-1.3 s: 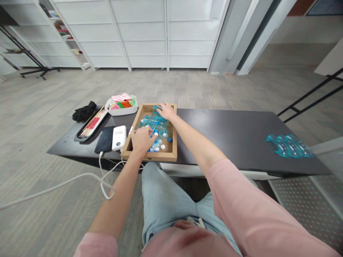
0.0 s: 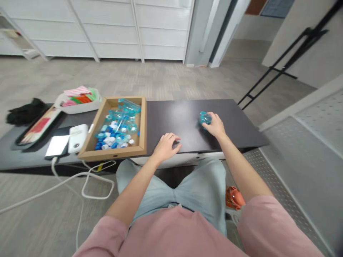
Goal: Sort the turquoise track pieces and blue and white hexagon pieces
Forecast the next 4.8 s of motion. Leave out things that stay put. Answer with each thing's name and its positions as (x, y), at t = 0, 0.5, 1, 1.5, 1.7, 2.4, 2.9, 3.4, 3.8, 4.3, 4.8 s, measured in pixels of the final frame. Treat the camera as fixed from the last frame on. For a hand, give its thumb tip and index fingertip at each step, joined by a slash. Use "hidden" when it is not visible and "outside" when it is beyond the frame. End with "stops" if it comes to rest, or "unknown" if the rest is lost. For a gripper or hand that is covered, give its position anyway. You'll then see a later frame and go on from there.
bunch of turquoise curved track pieces: (205, 119) (142, 102) (105, 121) hidden hidden hidden hidden hidden hidden hidden hidden
small square turquoise track piece: hidden hidden hidden hidden hidden hidden hidden (130, 127) (174, 133) (176, 133) (185, 132)
right hand: (202, 123)/(203, 116) (152, 109)/(148, 97) (115, 126)/(113, 109) (204, 124)/(207, 122) (206, 126)/(207, 123) (205, 127)/(206, 124) (206, 126)/(207, 124) (206, 127)/(207, 125) (206, 127)/(207, 125) (201, 128)/(201, 125) (186, 136)/(184, 135)

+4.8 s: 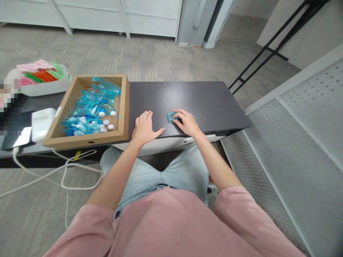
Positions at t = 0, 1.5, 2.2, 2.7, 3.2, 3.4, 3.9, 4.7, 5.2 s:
small square turquoise track piece: (171, 117) (209, 96) (219, 85) stops
left hand: (162, 129)/(153, 113) (161, 128)/(153, 114) (160, 128)/(155, 112) (164, 129)/(155, 114) (162, 128)/(155, 115) (162, 128)/(154, 115) (162, 128)/(155, 115) (158, 126)/(156, 114) (161, 128)/(157, 119)
right hand: (173, 121)/(171, 120) (204, 97)/(208, 93) (212, 90)/(218, 83) (181, 108)/(181, 106) (210, 96)/(216, 92) (210, 94)/(216, 87) (208, 95)/(212, 85) (99, 131)/(95, 126) (91, 107)/(103, 106)

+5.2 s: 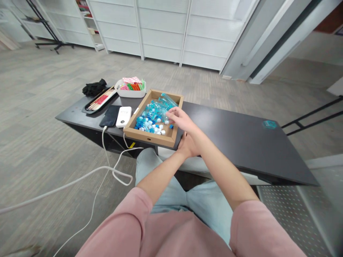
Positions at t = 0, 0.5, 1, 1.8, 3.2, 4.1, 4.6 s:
small square turquoise track piece: (169, 116) (236, 139) (251, 139) (271, 123) (271, 129) (277, 125) (279, 125)
right hand: (164, 114)/(168, 115) (227, 139)/(228, 132) (239, 145)/(240, 136) (254, 126)/(261, 121) (254, 132)/(258, 127) (261, 126)/(265, 122) (265, 124)/(269, 121)

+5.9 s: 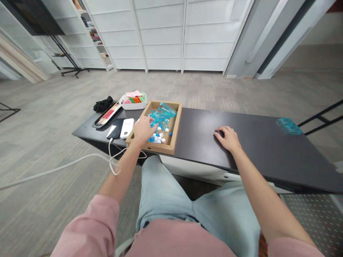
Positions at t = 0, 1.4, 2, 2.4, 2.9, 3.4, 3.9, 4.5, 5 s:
curved turquoise track piece: hidden (192, 130) (223, 141) (231, 138) (229, 138) (223, 139) (216, 141) (215, 140) (254, 130)
curved turquoise track piece: hidden (179, 122) (202, 135) (206, 141) (203, 143) (203, 142) (200, 140) stops
left hand: (156, 124)/(154, 121) (178, 134)/(176, 131) (203, 143)/(201, 136) (197, 143)/(201, 144) (200, 147)/(201, 143) (201, 147)/(201, 146) stops
right hand: (215, 133)/(215, 131) (215, 132)/(211, 133) (221, 139)/(218, 137) (229, 134)/(226, 131) (227, 136)/(227, 130) (220, 138)/(225, 134) (216, 141)/(221, 135) (211, 144)/(213, 141) (250, 134)/(251, 132)

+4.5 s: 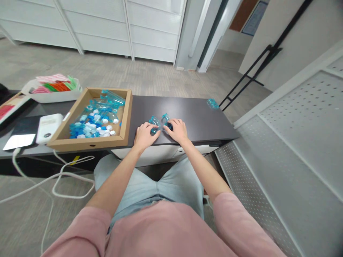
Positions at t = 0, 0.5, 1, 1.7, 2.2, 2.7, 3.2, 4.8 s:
curved turquoise track piece: (167, 121) (194, 109) (205, 102) stops
curved turquoise track piece: (154, 124) (155, 124) (156, 123) (162, 120) (195, 105) (199, 103) stops
right hand: (165, 126)/(166, 123) (193, 113)/(194, 112) (203, 107)/(203, 105) (159, 129)/(159, 125) (197, 110)/(195, 108) (200, 109)/(198, 106) (197, 110)/(198, 106) (111, 89)/(117, 93)

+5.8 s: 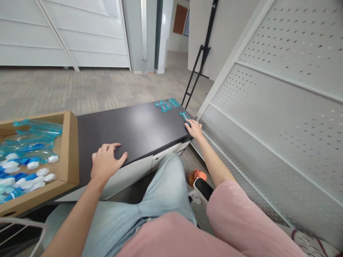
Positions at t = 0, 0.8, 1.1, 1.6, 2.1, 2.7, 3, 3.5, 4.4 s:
long turquoise track piece: hidden hidden hidden hidden hidden (36, 135) (73, 127) (144, 125) (156, 111)
right hand: (186, 124)/(185, 120) (184, 120)/(186, 118) (140, 129)/(142, 133) (9, 183)/(22, 181) (12, 173)/(21, 176) (48, 139)/(58, 142) (78, 132)/(89, 134) (148, 125)/(151, 128) (157, 119)/(156, 112)

